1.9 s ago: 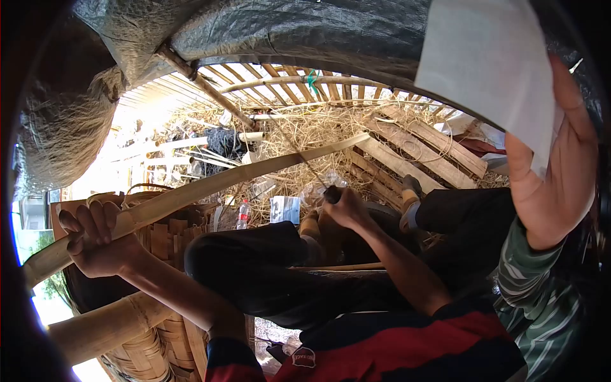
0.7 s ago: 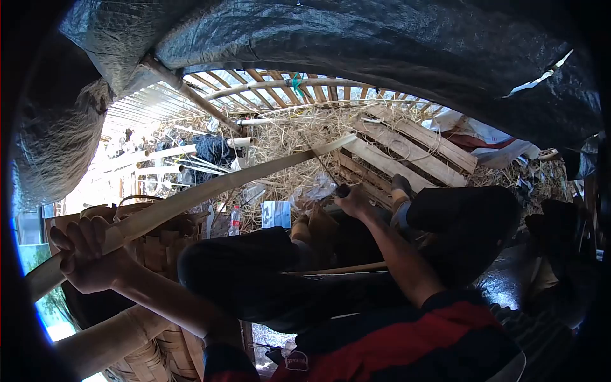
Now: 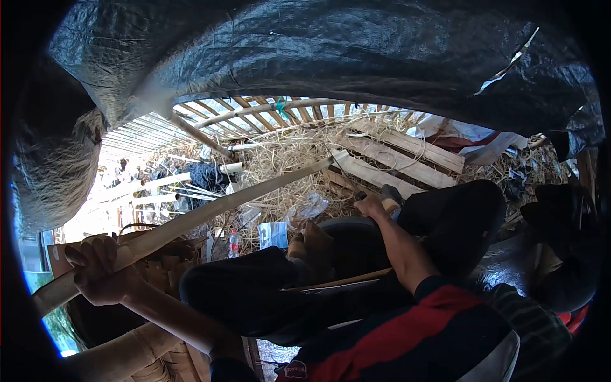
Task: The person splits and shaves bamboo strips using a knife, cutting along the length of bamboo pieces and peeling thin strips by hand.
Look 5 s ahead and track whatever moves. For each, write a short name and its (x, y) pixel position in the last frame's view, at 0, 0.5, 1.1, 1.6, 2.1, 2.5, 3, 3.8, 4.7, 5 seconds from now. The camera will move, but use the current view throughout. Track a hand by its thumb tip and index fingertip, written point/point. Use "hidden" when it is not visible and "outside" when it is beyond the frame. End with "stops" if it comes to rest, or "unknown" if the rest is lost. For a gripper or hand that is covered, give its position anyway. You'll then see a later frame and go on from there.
long bamboo strip: (196, 218) (188, 225) (190, 221) (191, 223) (195, 223) (197, 221) (196, 224) (204, 219) (144, 250) (84, 247)
machete with dark handle: (342, 172) (338, 177) (345, 171) (341, 176) (342, 178) (328, 167) (340, 171) (319, 168) (346, 173) (353, 175)
left hand: (82, 272)/(81, 261) (78, 266)/(81, 261) (82, 259)/(81, 255) (79, 267)/(79, 263) (78, 265)/(78, 261) (81, 266)/(80, 263) (82, 268)/(80, 262) (77, 271)/(77, 269) (77, 272)/(81, 275) (64, 241)/(64, 237)
right hand: (354, 204)/(361, 206) (346, 205)/(354, 205) (353, 203)/(362, 202) (347, 205)/(355, 205) (353, 205)/(361, 207) (340, 198)/(348, 202) (352, 203)/(359, 202) (343, 200)/(351, 198) (354, 196)/(362, 199) (365, 198)/(373, 202)

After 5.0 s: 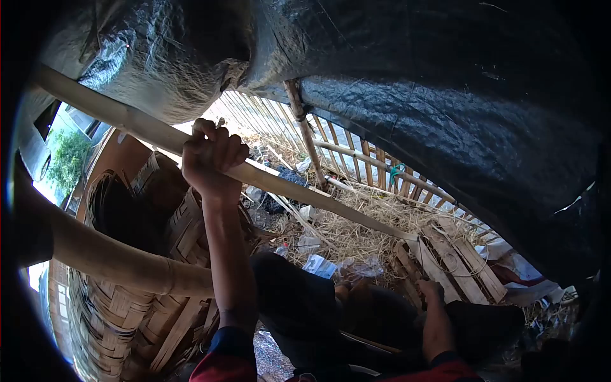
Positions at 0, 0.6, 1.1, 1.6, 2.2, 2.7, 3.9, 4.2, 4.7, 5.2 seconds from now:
long bamboo strip: (224, 164) (250, 115) (276, 165) (275, 165) (467, 221) (487, 122) (263, 185) (289, 171) (294, 186) (305, 190)
machete with dark handle: (421, 260) (431, 204) (440, 200) (451, 199) (558, 156) outside (388, 239) (353, 210) (357, 226) (357, 222)
left hand: (204, 140)/(209, 138) (209, 80)/(212, 73) (222, 128)/(220, 109) (209, 140)/(234, 116) (284, 153)/(287, 158) (323, 172)/(314, 155) (242, 149)/(249, 169) (280, 141)/(286, 171) (291, 159)/(294, 191) (308, 170)/(307, 197)
right hand: (419, 283)/(422, 290) (417, 260)/(428, 261) (420, 267)/(441, 249) (426, 267)/(437, 260) (510, 242)/(522, 237) (527, 129)/(546, 111) (382, 289)/(386, 287) (355, 270)/(359, 266) (358, 273)/(360, 276) (363, 268)/(365, 271)

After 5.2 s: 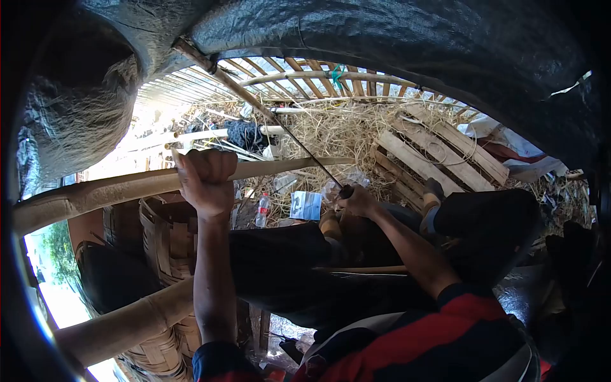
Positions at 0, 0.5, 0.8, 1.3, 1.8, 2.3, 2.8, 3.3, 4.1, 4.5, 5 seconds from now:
long bamboo strip: (186, 178) (191, 176) (192, 163) (191, 154) (183, 132) (174, 169) (191, 176) (182, 154) (129, 154) (119, 144) (63, 93)
machete with dark handle: (307, 153) (330, 160) (333, 180) (368, 185) (308, 126) (263, 140) (257, 147) (345, 174) (366, 168) (370, 169) (371, 165)
left hand: (172, 155)/(198, 180) (169, 156)/(196, 184) (169, 137)/(191, 167) (154, 145)/(186, 152) (155, 130)/(165, 111) (183, 149)/(185, 150) (171, 153)/(182, 166) (163, 126)/(170, 140) (77, 129)/(92, 136) (44, 129)/(77, 107) (94, 107)/(117, 99)
right hand: (336, 201)/(340, 203) (355, 202)/(363, 205) (356, 211)/(367, 212) (368, 214)/(372, 218) (334, 199)/(340, 198) (311, 219)/(313, 215) (309, 212)/(311, 211) (350, 207)/(356, 213) (369, 201)/(373, 209) (369, 200)/(373, 205) (370, 197)/(375, 202)

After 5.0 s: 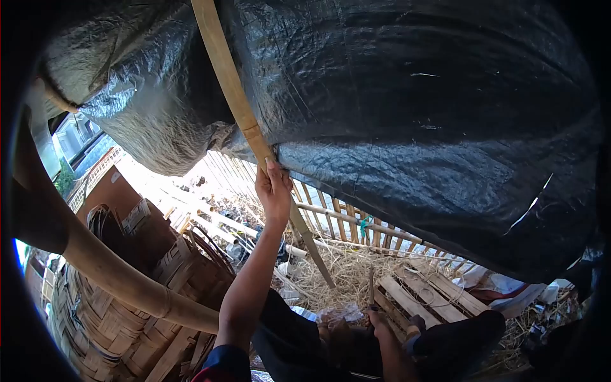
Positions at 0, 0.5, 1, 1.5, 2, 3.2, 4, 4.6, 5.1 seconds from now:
long bamboo strip: (253, 134) (243, 183) (254, 183) (312, 207) (334, 199) (342, 202) (343, 204) (345, 209) (363, 221)
machete with dark handle: (371, 288) (368, 291) (369, 292) (370, 276) (488, 164) (392, 141) (395, 143) (382, 152) (396, 169)
left hand: (269, 162)/(279, 169) (221, 142)/(233, 152) (263, 184)/(265, 182) (312, 227)/(308, 218) (330, 222)/(330, 214) (336, 227)/(333, 224) (336, 227)/(334, 224) (339, 230)/(338, 222) (373, 226)/(373, 221)
right hand: (364, 311)/(367, 316) (364, 313)/(366, 318) (364, 312)/(367, 317) (364, 302)/(367, 307) (416, 263)/(426, 260) (384, 253)/(398, 263) (382, 255)/(395, 260) (380, 260)/(391, 263) (394, 280)/(405, 282)

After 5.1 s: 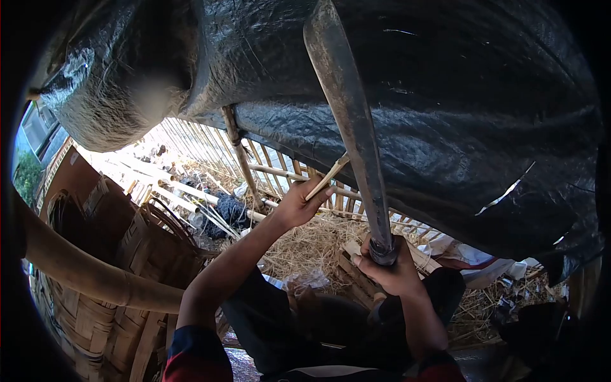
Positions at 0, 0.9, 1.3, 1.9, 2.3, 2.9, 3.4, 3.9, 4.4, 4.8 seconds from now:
long bamboo strip: (320, 186) (320, 180) (315, 180) (306, 176) (303, 177) (303, 186) (310, 188) (310, 189) (323, 198) (327, 191)
machete with dark handle: (356, 129) (364, 136) (356, 145) (410, 136) (349, 134) (331, 137) (338, 139) (335, 141) (363, 166) (377, 179)
left hand: (331, 193)/(331, 187) (334, 191)/(319, 200) (326, 193)/(325, 186) (319, 188)/(310, 194) (317, 189)/(313, 191) (321, 195)/(305, 206) (327, 196)/(309, 208) (327, 198)/(311, 208) (336, 210)/(323, 212) (333, 206)/(318, 211)
right hand: (355, 256)/(367, 258) (352, 262)/(363, 263) (344, 260)/(358, 264) (346, 258)/(365, 266) (336, 257)/(354, 264) (330, 255)/(340, 258) (341, 259)/(347, 260) (341, 259)/(351, 260) (359, 272)/(369, 274) (360, 262)/(367, 264)

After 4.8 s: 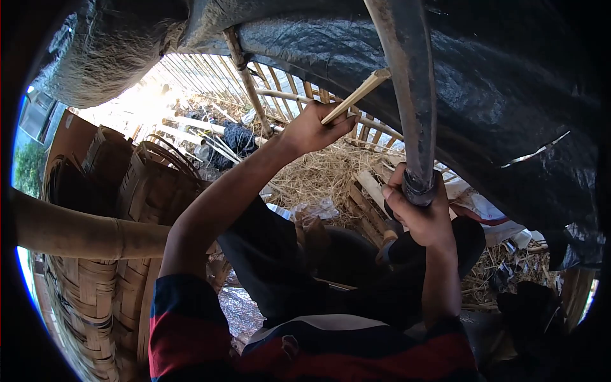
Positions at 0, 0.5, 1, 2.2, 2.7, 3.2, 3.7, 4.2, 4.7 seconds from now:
long bamboo strip: (346, 105) (362, 129) (342, 135) (341, 129) (354, 128) (366, 117) (352, 118) (305, 78) (202, 45)
machete with dark handle: (413, 91) (430, 97) (396, 67) (420, 89) (427, 94) (404, 66) (462, 69) (450, 75) (457, 94)
left hand: (353, 124)/(334, 129) (359, 148)/(355, 132) unknown
right hand: (387, 195)/(395, 198) (412, 212)/(417, 214) (411, 200)/(419, 203) (405, 194)/(417, 205) (405, 196)/(415, 201) (394, 203)/(405, 205) (392, 206)/(406, 199) (404, 176)/(411, 179) (415, 168)/(416, 167)

